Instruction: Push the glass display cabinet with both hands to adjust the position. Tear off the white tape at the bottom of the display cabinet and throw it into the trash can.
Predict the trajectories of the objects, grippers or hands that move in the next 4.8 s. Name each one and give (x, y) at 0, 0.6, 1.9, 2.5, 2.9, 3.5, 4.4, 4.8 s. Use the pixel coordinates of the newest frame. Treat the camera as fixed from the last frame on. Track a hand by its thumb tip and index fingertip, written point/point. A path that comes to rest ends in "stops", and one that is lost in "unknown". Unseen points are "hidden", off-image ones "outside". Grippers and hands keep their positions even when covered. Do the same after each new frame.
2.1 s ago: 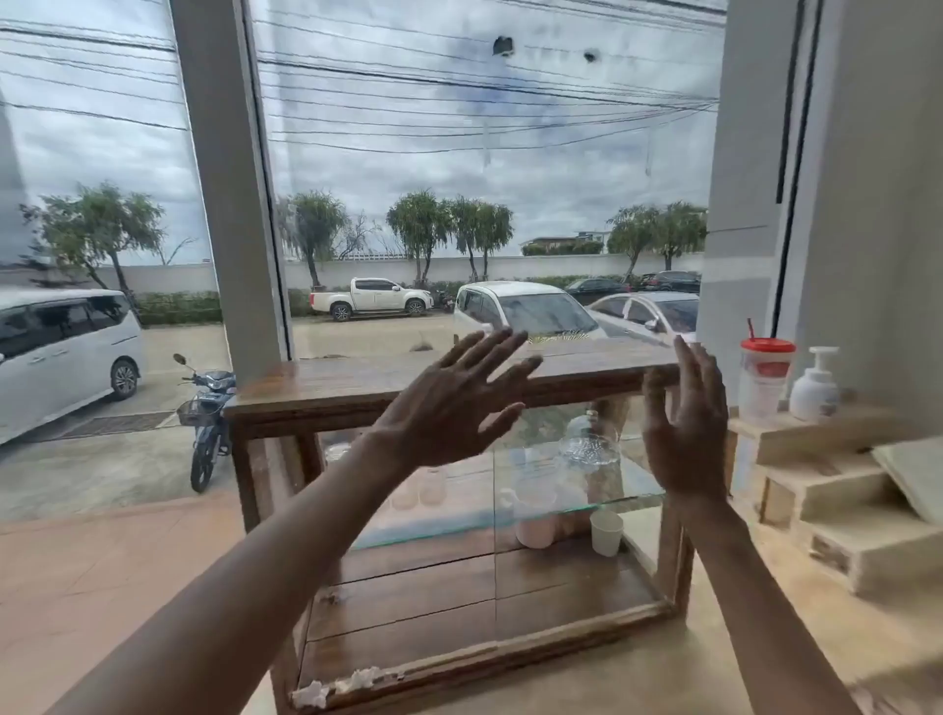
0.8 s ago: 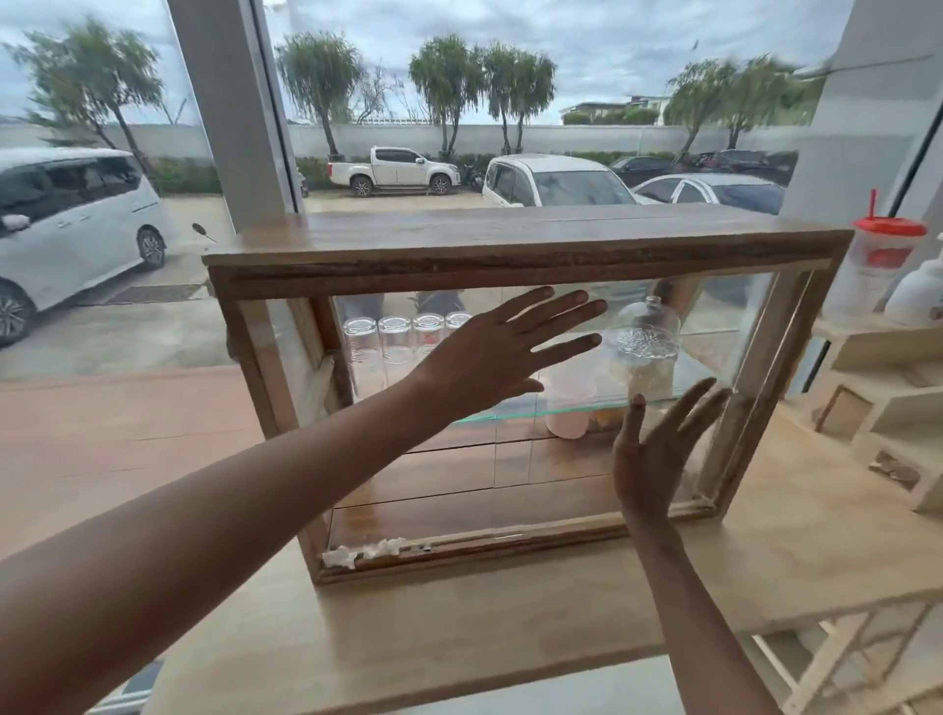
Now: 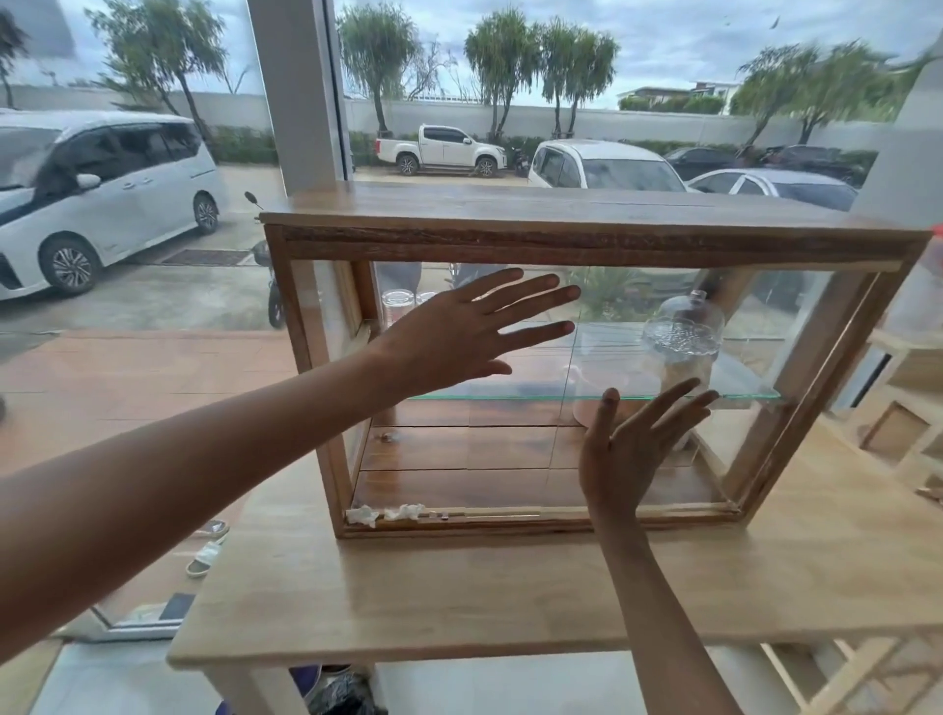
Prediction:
crumpled white tape piece: (362, 516) (362, 516) (362, 516) (362, 515) (365, 516) (362, 518) (306, 548) (129, 647)
left hand: (509, 361)/(571, 309) (478, 358)/(539, 310) (368, 497)/(372, 473) (371, 521)/(364, 479) (370, 519)/(366, 499) (363, 519)/(364, 527) (321, 540)/(319, 559) (136, 646)/(161, 659)
right hand: (615, 389)/(690, 381) (597, 390)/(672, 381) (480, 511)/(479, 503) (427, 532)/(420, 508) (445, 540)/(434, 544) (455, 522)/(435, 530) (402, 527)/(400, 525) (264, 578)/(257, 577)

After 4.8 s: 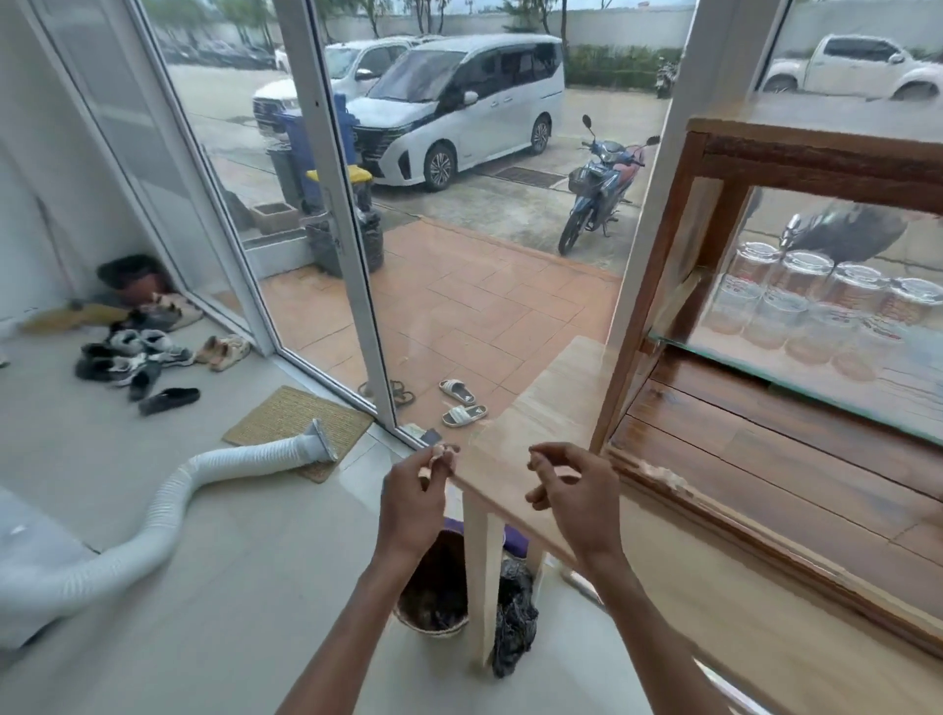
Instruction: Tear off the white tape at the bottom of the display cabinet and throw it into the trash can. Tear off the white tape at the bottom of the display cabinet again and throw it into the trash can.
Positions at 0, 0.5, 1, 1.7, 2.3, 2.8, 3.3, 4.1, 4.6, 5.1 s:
crumpled white tape piece: (445, 450) (378, 468) (379, 501) (396, 525) (394, 551) (440, 579) (447, 615) stops
left hand: (446, 451)/(456, 469) (340, 427)/(361, 453) (345, 448)/(343, 450) (350, 452)/(348, 454) (348, 468)/(345, 469) (388, 495)/(386, 496) (370, 502)/(372, 507) (322, 350)/(322, 341) (415, 407)/(418, 369) (554, 481)/(566, 442)
right hand: (535, 458)/(530, 454) (416, 434)/(410, 431) (391, 447)/(386, 445) (425, 483)/(422, 480) (434, 485)/(427, 482) (438, 490)/(436, 491) (435, 490)/(439, 491) (400, 341)/(430, 326) (479, 418)/(518, 387) (653, 522)/(684, 497)

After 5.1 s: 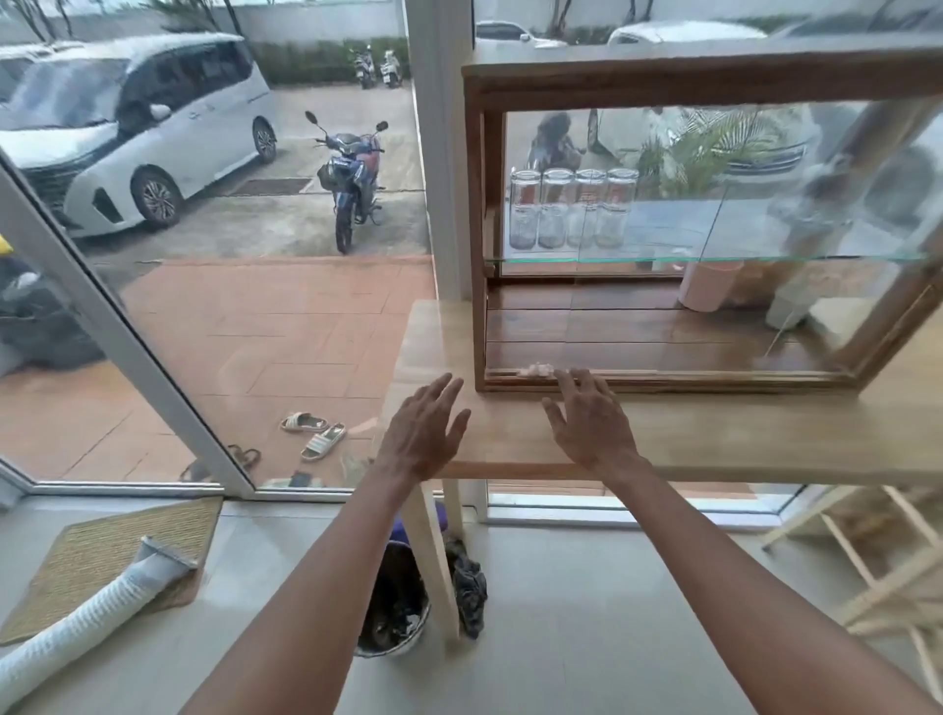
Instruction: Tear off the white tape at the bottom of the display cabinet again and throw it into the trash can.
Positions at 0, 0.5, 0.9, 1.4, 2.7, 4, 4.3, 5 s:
crumpled white tape piece: (539, 370) (539, 370) (541, 375) (534, 379) (385, 391) (332, 519) (347, 551) (355, 587)
left hand: (468, 411)/(459, 378) (535, 368)/(536, 346) (535, 372)/(538, 367) (523, 369)/(525, 371) (359, 390)/(359, 385) (263, 483)/(264, 485) (274, 504)/(276, 503) (279, 521)/(280, 525)
right hand: (549, 400)/(559, 373) (562, 384)/(555, 363) (565, 374)/(554, 381) (553, 371)/(550, 370) (429, 394)/(426, 392) (332, 487)/(328, 488) (344, 503)/(337, 505) (351, 504)/(344, 506)

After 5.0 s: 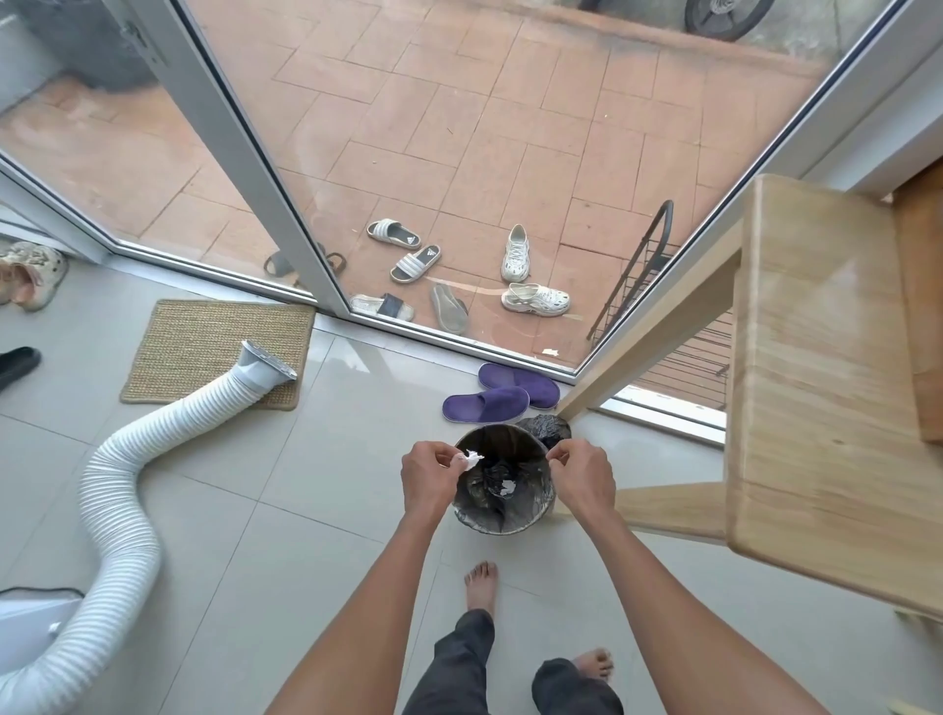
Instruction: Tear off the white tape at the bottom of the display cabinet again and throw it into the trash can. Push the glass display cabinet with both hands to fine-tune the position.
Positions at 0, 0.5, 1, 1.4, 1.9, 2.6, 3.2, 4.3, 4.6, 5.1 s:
crumpled white tape piece: (470, 460) (500, 459) (487, 486) (487, 486) (487, 486) (487, 486) hidden hidden hidden hidden
left hand: (463, 459)/(461, 462) (501, 456)/(496, 457) (464, 464)/(460, 456) (434, 437)/(413, 408) (447, 398)/(404, 349) outside/(900, 476) outside unknown
right hand: (557, 462)/(545, 460) (571, 467)/(561, 466) (557, 464)/(559, 455) (520, 437)/(542, 398) (565, 414)/(589, 340) outside outside outside outside outside

